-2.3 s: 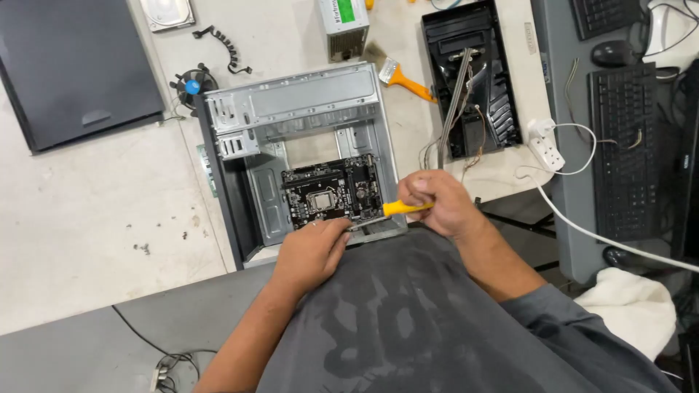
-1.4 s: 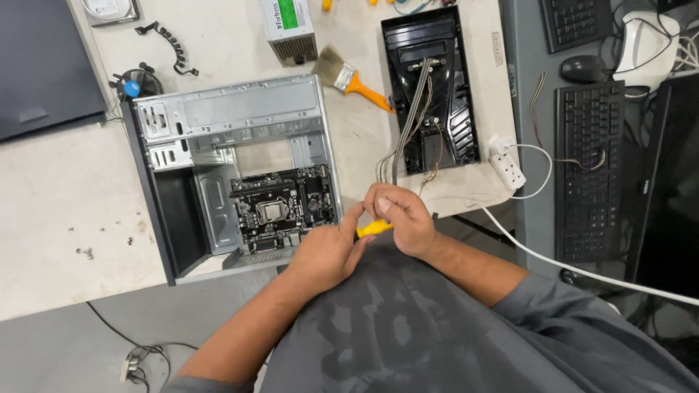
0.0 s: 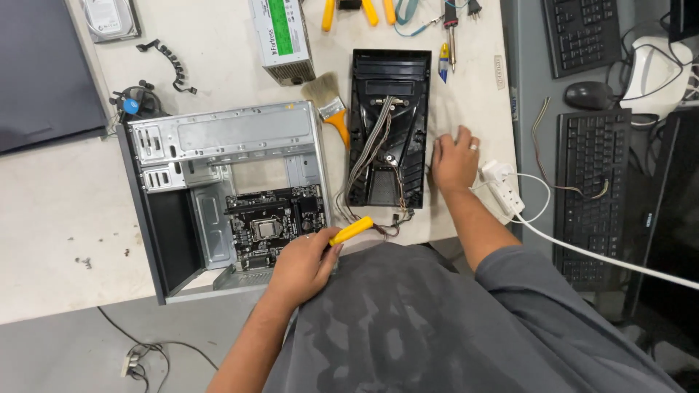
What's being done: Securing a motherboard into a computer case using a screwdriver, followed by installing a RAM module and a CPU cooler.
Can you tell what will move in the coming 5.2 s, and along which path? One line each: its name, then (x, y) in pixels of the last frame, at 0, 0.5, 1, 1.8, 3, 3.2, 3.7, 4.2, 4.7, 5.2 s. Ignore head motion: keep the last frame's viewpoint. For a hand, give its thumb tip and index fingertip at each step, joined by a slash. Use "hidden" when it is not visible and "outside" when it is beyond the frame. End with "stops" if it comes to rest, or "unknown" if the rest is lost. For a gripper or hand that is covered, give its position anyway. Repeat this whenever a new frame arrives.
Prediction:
yellow-handled screwdriver: (345, 234) (332, 233) (313, 230) (318, 237) (289, 241) (293, 234) (312, 206) (308, 210) (295, 235) (301, 239)
white cloth: hidden (402, 171) (455, 112) (439, 123) stops
left hand: (339, 247)/(339, 234) (325, 247)/(326, 233) (309, 243)/(311, 231) (313, 252)/(311, 236) (303, 244)/(290, 253) (305, 237)/(298, 247) (327, 210)/(320, 222) (324, 217)/(317, 224) (306, 240)/(295, 249) (311, 244)/(298, 250)
right hand: (437, 142)/(445, 144) (382, 207)/(382, 213) (476, 118)/(472, 124) (392, 206)/(395, 213) (530, 81)/(523, 88) (519, 88)/(520, 104) (501, 95)/(506, 112) (511, 93)/(516, 110) (517, 96)/(513, 118) (504, 111)/(502, 129)

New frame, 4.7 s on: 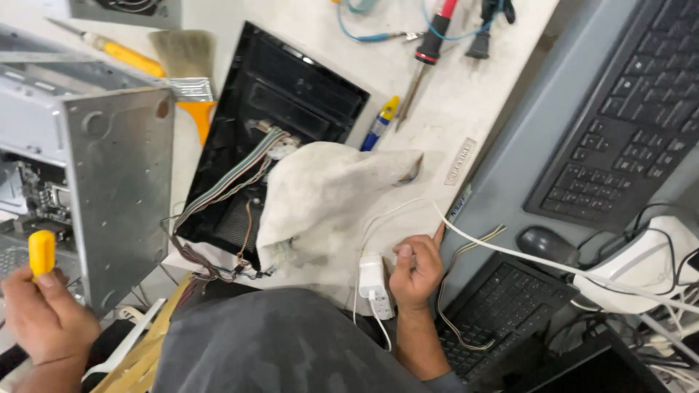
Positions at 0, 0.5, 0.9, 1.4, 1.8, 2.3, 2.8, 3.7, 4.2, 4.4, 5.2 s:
yellow-handled screwdriver: (43, 257) (55, 262) (64, 254) outside outside outside outside outside outside outside (82, 55)
open metal computer case: (82, 180) (82, 180) (82, 180) (45, 150) (42, 167) (30, 164) (12, 166) outside (58, 183) (60, 192) outside
black motherboard: (42, 202) (42, 202) (42, 202) outside outside (7, 230) (15, 228) (29, 231) (76, 227) (75, 228) (82, 228)
left hand: (44, 276)/(39, 272) (49, 285)/(50, 271) (46, 283)/(39, 270) outside outside outside outside outside outside outside (25, 30)/(39, 34)
right hand: (406, 246)/(396, 257) (381, 251)/(374, 262) (400, 272)/(390, 281) (7, 363)/(46, 350) outside outside outside outside (74, 337)/(93, 345) (55, 307)/(74, 301) (67, 316)/(79, 309)

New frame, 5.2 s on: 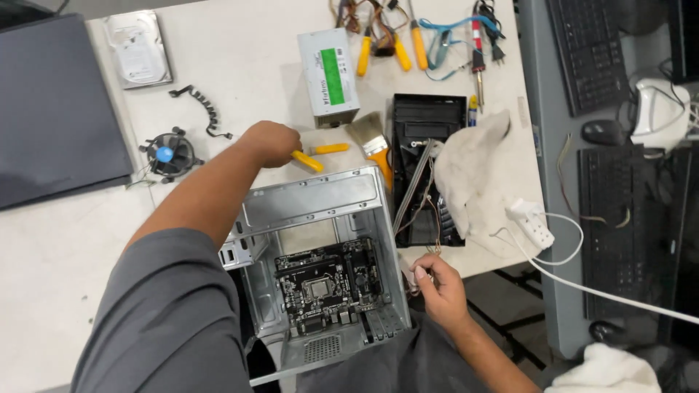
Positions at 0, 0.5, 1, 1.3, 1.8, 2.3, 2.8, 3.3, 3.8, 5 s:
yellow-handled screwdriver: (305, 160) (219, 177) (285, 145) (295, 127) (293, 140) stops
yellow screwdriver with white collar: (325, 150) (265, 136) (418, 266) (430, 280) (356, 318) (286, 320) (274, 315) (293, 330) (337, 338) (234, 312)
open metal computer case: (311, 267) (311, 267) (311, 267) (311, 267) (311, 267) (291, 258) (276, 253) (295, 252) (303, 245) (303, 245)
black motherboard: (329, 286) (329, 286) (329, 286) (329, 286) (329, 286) (317, 286) (311, 285) (326, 292) (316, 288) (316, 288)
left hand: (288, 154)/(287, 157) (212, 187)/(220, 178) (298, 182)/(273, 173) (293, 141)/(277, 136) (346, 344)/(348, 322) (278, 340)/(272, 335) (270, 335)/(261, 338) (298, 337)/(294, 339) (339, 350)/(334, 335) (234, 331)/(244, 319)
right hand: (419, 268)/(413, 272) (401, 257)/(395, 261) (432, 254)/(419, 261) (441, 271)/(432, 276) (360, 324)/(356, 329) (344, 326)/(348, 316) (331, 316)/(329, 311) (354, 299)/(350, 292) (342, 323)/(346, 325) (342, 282)/(331, 277)

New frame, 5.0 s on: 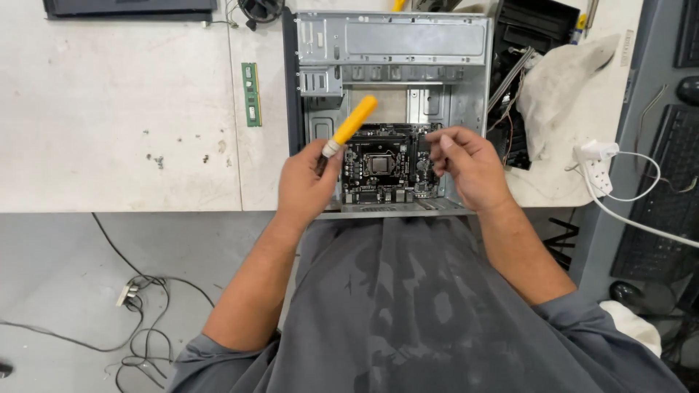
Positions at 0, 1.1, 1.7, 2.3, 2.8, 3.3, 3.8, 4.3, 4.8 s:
yellow screwdriver with white collar: (348, 127) (465, 144) (469, 145) (472, 147) (473, 149) (474, 151) (471, 149) (465, 150) (425, 119)
black motherboard: (390, 164) (396, 161) (402, 157) (418, 154) (413, 151) (416, 154) (407, 154) (402, 156) (382, 152)
left hand: (336, 153)/(342, 151) (357, 139)/(355, 139) (374, 124)/(370, 122) (407, 112)/(403, 113) (341, 132)/(339, 133) (359, 132)/(357, 131) (340, 130)/(335, 125) (341, 132)/(341, 130) (333, 126)/(334, 129)
right hand: (445, 138)/(430, 135) (478, 141)/(468, 134) (480, 144)/(470, 138) (482, 147)/(473, 140) (483, 150)/(473, 142) (485, 151)/(475, 143) (481, 149)/(472, 141) (475, 151)/(467, 143) (411, 117)/(407, 112)

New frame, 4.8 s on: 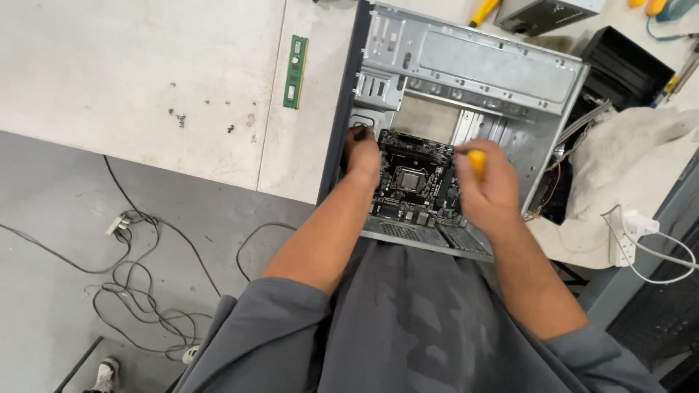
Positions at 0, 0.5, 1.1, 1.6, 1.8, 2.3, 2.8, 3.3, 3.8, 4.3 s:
yellow screwdriver with white collar: (476, 163) (416, 150) (416, 152) stops
left hand: (368, 128)/(368, 130) (369, 132)/(372, 135) (379, 137)/(380, 139) (381, 139)/(379, 137) (383, 143)/(385, 141) (383, 145)/(384, 143) (385, 150)/(386, 151) (388, 150)/(389, 152) (383, 146)/(385, 149) (368, 126)/(363, 118)
right hand: (462, 155)/(458, 148) (417, 156)/(406, 133) (417, 163)/(407, 141) stops

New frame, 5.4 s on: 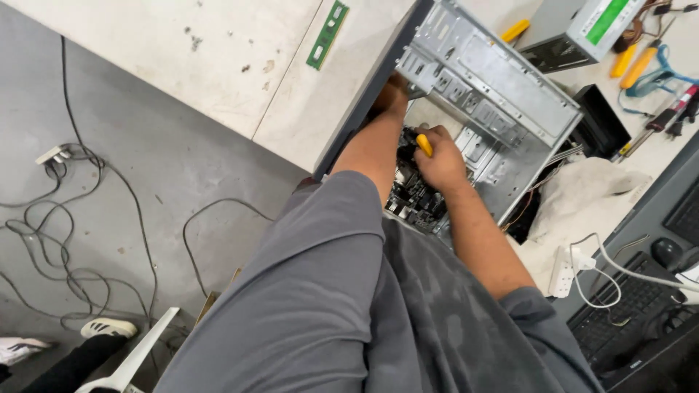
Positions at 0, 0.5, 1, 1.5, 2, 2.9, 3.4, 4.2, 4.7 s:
left hand: (378, 71)/(375, 67) (390, 90)/(386, 93) (402, 123)/(396, 124) (400, 126)/(396, 128) (410, 129)/(393, 130) (398, 124)/(394, 121) (395, 128)/(389, 131) (398, 126)/(394, 127) (399, 123)/(394, 125)
right hand: (417, 151)/(416, 132) (425, 150)/(422, 132) (431, 153)/(427, 134) stops

